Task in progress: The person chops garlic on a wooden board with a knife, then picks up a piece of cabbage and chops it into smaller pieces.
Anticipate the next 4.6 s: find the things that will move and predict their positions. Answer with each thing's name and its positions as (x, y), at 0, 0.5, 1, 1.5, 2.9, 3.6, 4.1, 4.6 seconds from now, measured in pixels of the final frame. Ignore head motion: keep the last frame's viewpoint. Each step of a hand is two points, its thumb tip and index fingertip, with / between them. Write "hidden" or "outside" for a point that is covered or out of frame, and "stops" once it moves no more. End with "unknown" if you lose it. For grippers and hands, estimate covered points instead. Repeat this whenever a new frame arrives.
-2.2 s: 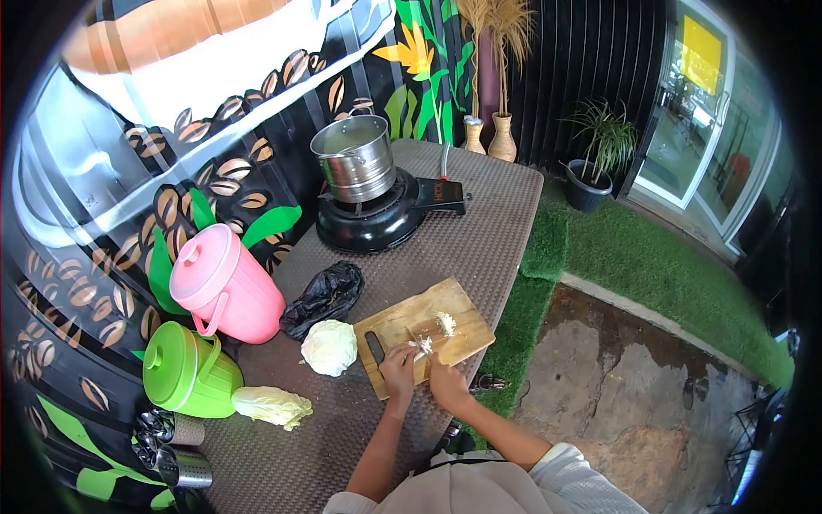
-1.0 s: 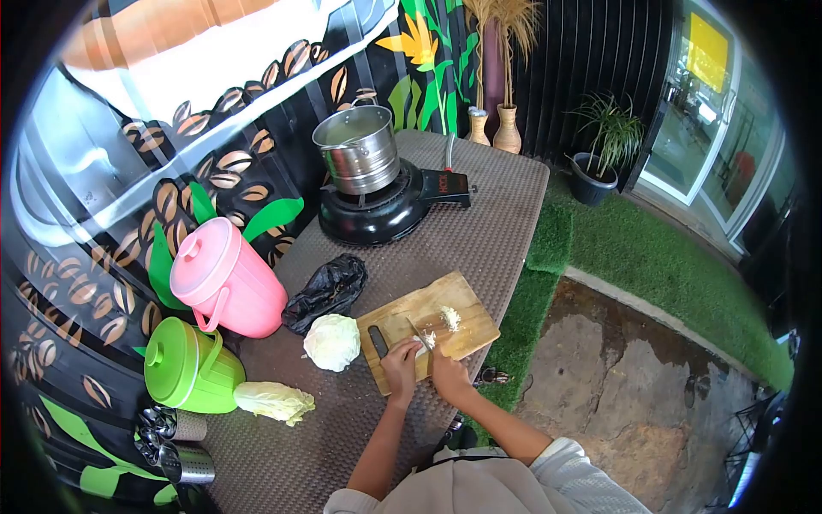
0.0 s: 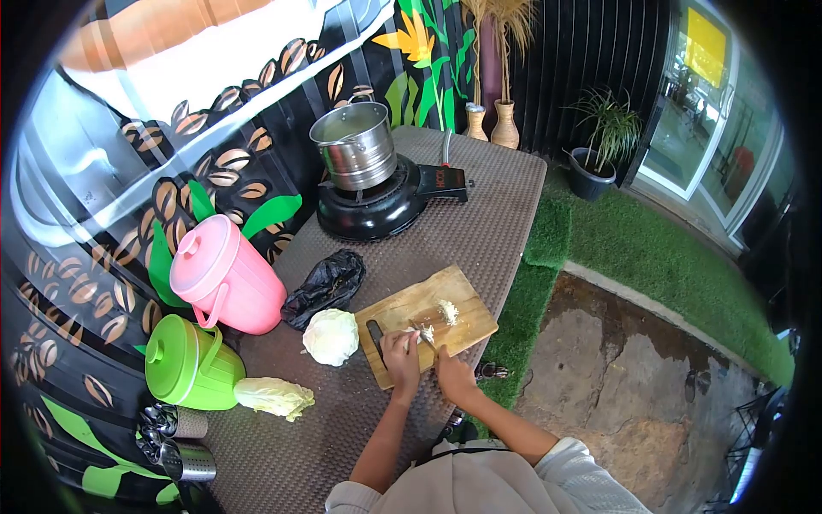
right hand: (438, 363)/(447, 357) (443, 352)/(451, 352) (436, 350)/(446, 350) (431, 354)/(439, 351) (434, 359)/(439, 351) (436, 360)/(441, 350) (433, 361)/(440, 351) (431, 356)/(434, 347)

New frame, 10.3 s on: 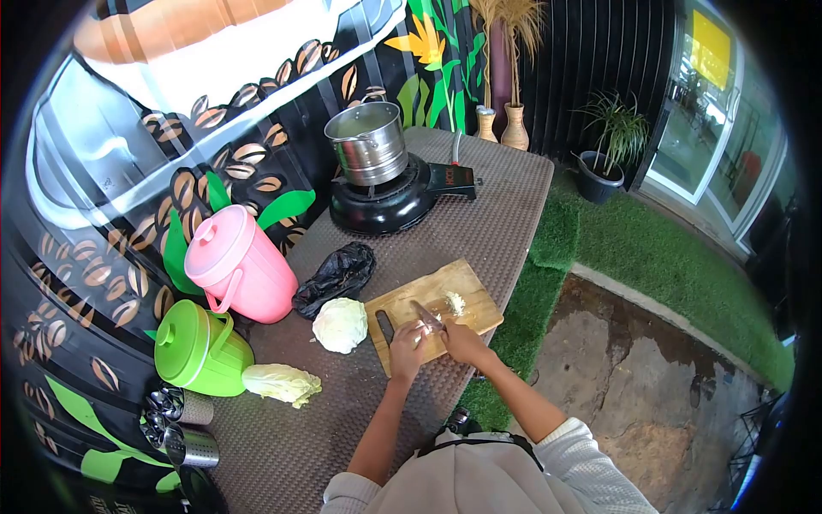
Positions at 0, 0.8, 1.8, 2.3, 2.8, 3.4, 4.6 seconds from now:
right hand: (445, 338)/(451, 330) (445, 344)/(453, 341) (438, 348)/(442, 339) (440, 350)/(443, 338) (438, 353)/(443, 337) (436, 354)/(442, 344) (443, 352)/(445, 336)

